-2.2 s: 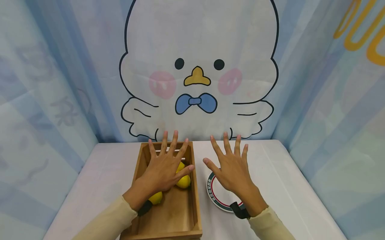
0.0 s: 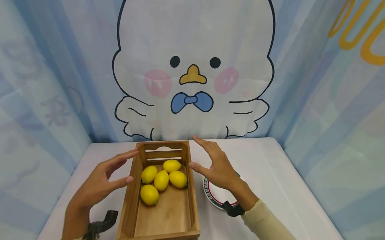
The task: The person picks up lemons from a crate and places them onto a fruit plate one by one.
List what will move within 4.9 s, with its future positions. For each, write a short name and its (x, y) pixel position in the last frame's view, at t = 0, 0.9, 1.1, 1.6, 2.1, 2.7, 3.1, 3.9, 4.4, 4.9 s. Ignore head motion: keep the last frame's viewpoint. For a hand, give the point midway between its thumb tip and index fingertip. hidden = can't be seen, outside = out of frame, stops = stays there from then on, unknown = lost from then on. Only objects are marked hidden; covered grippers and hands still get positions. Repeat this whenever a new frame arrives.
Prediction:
left hand: (138, 163) (139, 174) stops
right hand: (192, 151) (175, 161) (171, 163) (164, 170) (158, 175) (156, 179) (159, 178) (159, 181) stops

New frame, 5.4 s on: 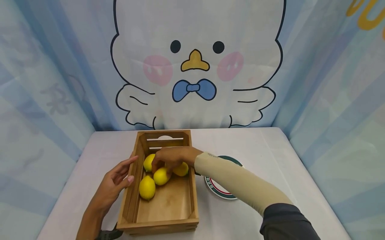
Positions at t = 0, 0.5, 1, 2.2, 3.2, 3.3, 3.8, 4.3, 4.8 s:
yellow lemon: (161, 176) (162, 180) (164, 184) (158, 184) (151, 170) (151, 168) (156, 162) (160, 158) (170, 152)
right hand: (163, 175) (163, 179) (164, 183) (159, 182) (155, 167) (155, 165) (161, 160) (165, 156) (175, 151)

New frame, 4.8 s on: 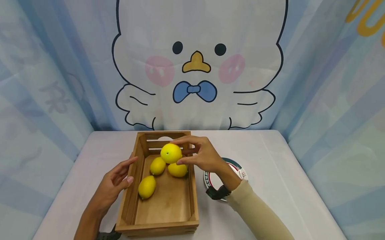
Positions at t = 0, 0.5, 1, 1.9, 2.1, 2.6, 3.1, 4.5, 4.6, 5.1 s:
yellow lemon: (171, 153) (183, 149) (192, 148) (205, 149) (206, 150) (212, 150) (216, 150) (221, 155) (221, 155) (222, 159)
right hand: (176, 152) (188, 150) (197, 148) (209, 149) (210, 151) (215, 150) (219, 149) (223, 154) (224, 154) (225, 157)

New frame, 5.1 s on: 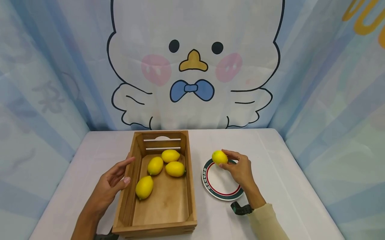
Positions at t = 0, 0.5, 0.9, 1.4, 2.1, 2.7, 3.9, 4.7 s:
right hand: (222, 156) (222, 159) (223, 159) (220, 160) (220, 160) (221, 161) (216, 154) (205, 151)

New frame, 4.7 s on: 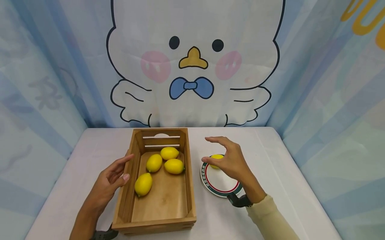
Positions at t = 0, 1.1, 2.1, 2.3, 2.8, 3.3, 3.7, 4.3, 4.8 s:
right hand: (205, 148) (181, 158) (170, 163) (170, 163) (167, 163) (168, 166) (170, 166) (167, 166) (175, 170)

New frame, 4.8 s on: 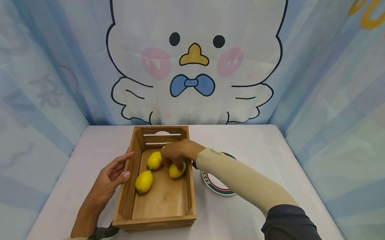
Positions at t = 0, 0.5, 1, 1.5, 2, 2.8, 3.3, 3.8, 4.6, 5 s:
yellow lemon: (177, 169) (177, 171) (173, 173) (166, 174) (164, 177) (160, 179) (159, 174) (160, 164) (173, 149) (184, 140)
right hand: (176, 168) (176, 170) (173, 172) (167, 175) (164, 178) (161, 178) (161, 172) (163, 161) (175, 147) (186, 138)

